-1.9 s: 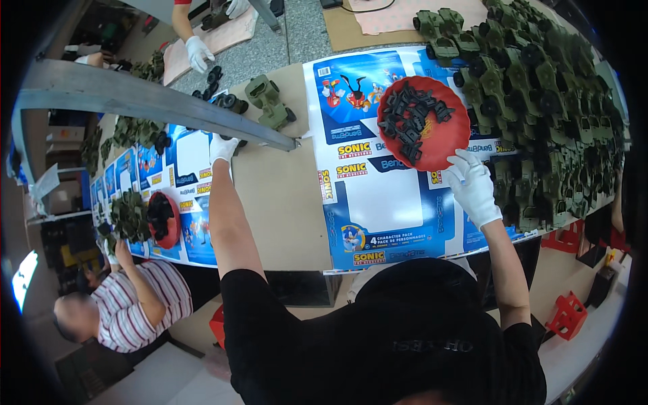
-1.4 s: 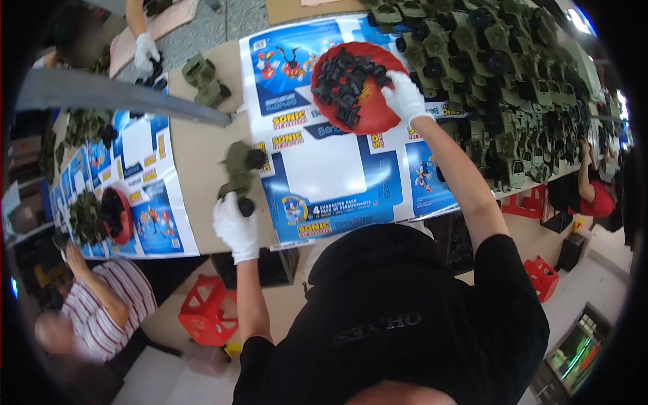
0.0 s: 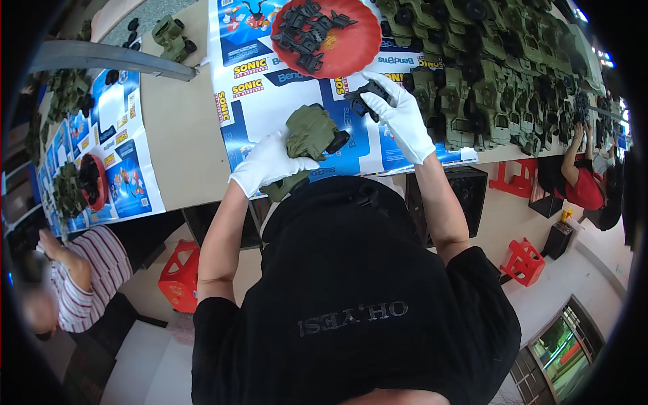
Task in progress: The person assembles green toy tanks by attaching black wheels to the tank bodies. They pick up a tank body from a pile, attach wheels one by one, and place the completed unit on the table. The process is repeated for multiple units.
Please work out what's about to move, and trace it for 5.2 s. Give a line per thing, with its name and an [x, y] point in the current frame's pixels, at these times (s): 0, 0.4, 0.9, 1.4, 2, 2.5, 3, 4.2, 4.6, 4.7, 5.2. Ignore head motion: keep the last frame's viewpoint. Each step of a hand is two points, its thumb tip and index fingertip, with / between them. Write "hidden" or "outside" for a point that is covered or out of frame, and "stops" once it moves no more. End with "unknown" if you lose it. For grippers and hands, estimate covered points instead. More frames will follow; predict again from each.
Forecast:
green toy vehicle: [303, 148] [302, 153] [319, 160] [325, 172] [325, 175] [344, 186] [341, 174] [333, 125] [339, 130] [351, 126] [337, 134]
black plastic toy part: [369, 98] [355, 98] [357, 126] [362, 112] [361, 120] [373, 173] [366, 163] hidden hidden hidden hidden
left hand: [318, 165]/[295, 137] [320, 171]/[300, 132] [335, 180]/[309, 128] [348, 176]/[334, 143] [345, 182]/[330, 136] [324, 195]/[331, 133] [314, 182]/[329, 121] unknown
right hand: [364, 97]/[362, 77] [358, 108]/[353, 89] [356, 92]/[344, 110] [365, 68]/[344, 100] [351, 83]/[337, 106] [359, 116]/[335, 143] [363, 90]/[332, 126] [373, 71]/[367, 91] [381, 80]/[375, 101] [380, 82]/[374, 101] [378, 97]/[361, 112]

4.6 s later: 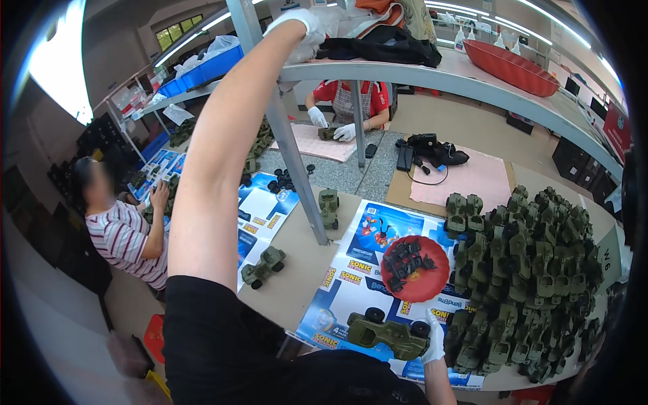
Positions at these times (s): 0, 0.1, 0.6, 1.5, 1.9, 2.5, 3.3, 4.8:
green toy vehicle: [388, 334] [397, 336] [384, 337] [376, 324] [381, 338] [407, 311] [521, 334] hidden
black plastic toy part: hidden hidden hidden [400, 313] [399, 337] [415, 276] hidden hidden
clear plastic bag: [322, 28] [318, 41] hidden hidden hidden hidden hidden hidden
left hand: [317, 43]/[303, 38] [306, 22]/[292, 18] outside [375, 339]/[383, 304] [367, 349]/[374, 321] [420, 311]/[415, 300] [427, 334]/[429, 324] [441, 334]/[428, 340]
right hand: [431, 311]/[420, 323] [430, 312]/[419, 324] [424, 322]/[408, 328] [401, 277]/[385, 299] [397, 297]/[387, 315] [395, 346]/[435, 324] [514, 352]/[533, 342] [499, 384]/[490, 378]

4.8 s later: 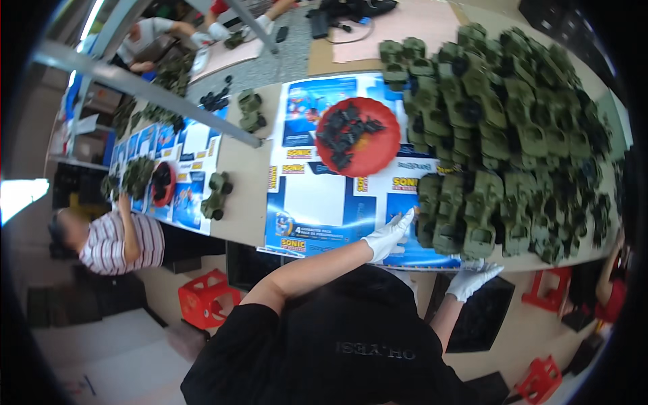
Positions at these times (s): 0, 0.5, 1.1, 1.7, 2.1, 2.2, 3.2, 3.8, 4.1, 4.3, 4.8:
green toy vehicle: [216, 195] [216, 195] [244, 211] [290, 207] [283, 205] [283, 205] [302, 212] [293, 239] stops
black plastic toy part: hidden hidden hidden [377, 125] [354, 160] [337, 189] [342, 200] [339, 214] [344, 218] stops
left hand: [409, 209]/[404, 216] [258, 198]/[255, 193] [241, 204]/[246, 196] [285, 203]/[300, 183] [310, 205]/[313, 192] [325, 198]/[329, 192] [315, 224]/[306, 211] [313, 257]/[307, 240] stops
right hand: [502, 267]/[493, 256] [490, 277]/[492, 271] [307, 215]/[323, 199] [378, 135]/[378, 117] [357, 163]/[353, 160] [344, 192]/[341, 185] [336, 195]/[335, 184] [342, 199]/[326, 201] [347, 200]/[329, 205] [347, 197]/[329, 204] [344, 203]/[330, 203]

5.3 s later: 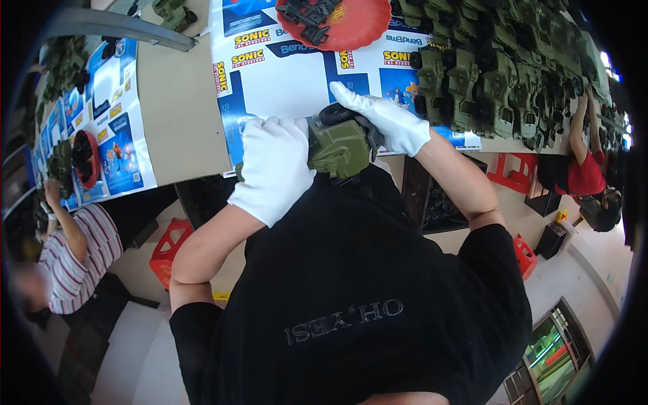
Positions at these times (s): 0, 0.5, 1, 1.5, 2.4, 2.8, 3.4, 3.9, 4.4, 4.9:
green toy vehicle: [322, 148] [338, 176] [327, 138] [322, 132] outside outside outside hidden hidden hidden
green toy vehicle: hidden hidden hidden hidden outside outside [135, 51] [223, 105] [276, 107] [270, 112]
black plastic toy part: [371, 134] [362, 164] [346, 108] [331, 79] outside hidden hidden hidden hidden hidden
black plastic toy part: hidden hidden hidden hidden hidden hidden hidden [344, 2] [355, 7] [343, 129]
left hand: [308, 164]/[296, 124] [305, 175]/[333, 130] [326, 161]/[314, 106] [306, 138]/[315, 112] [322, 6]/[312, 5] [268, 112]/[270, 108] [157, 64]/[138, 58] [243, 144]/[225, 119] [287, 127]/[264, 95] [327, 125]/[334, 115]
right hand: [338, 80]/[322, 108] [334, 111]/[325, 128] [331, 61]/[314, 99] [341, 104]/[340, 64] [347, 32]/outside outside [366, 41]/[372, 27] [346, 0]/outside [357, 8]/[363, 9] [353, 112]/[334, 108]

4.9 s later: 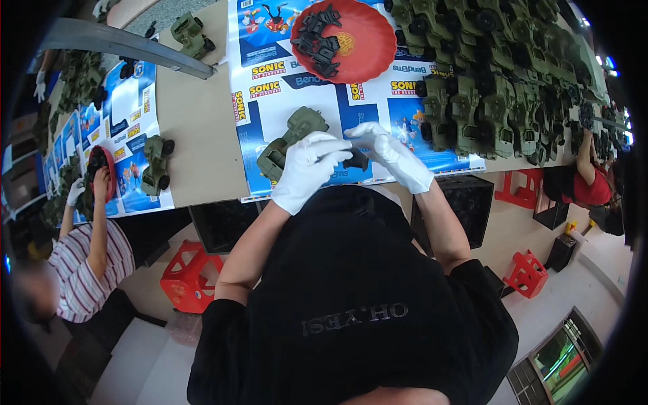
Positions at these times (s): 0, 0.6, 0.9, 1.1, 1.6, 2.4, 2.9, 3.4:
green toy vehicle: [289, 142] [305, 139] [329, 166] [330, 171] stops
black plastic toy part: [355, 158] [357, 113] [365, 118] [361, 123] [364, 129] [370, 126] [372, 120] [367, 125]
left hand: [341, 155]/[347, 145] [316, 150]/[289, 120] [350, 179]/[314, 148] [352, 180]/[313, 152] [356, 184]/[311, 153] [359, 183]/[320, 159] stops
right hand: [365, 142]/[348, 138] [369, 87]/[342, 97] [375, 93]/[343, 102] [370, 99]/[339, 107] [369, 108]/[339, 118] [376, 89]/[341, 113] [363, 91]/[349, 109] [354, 94]/[342, 115]

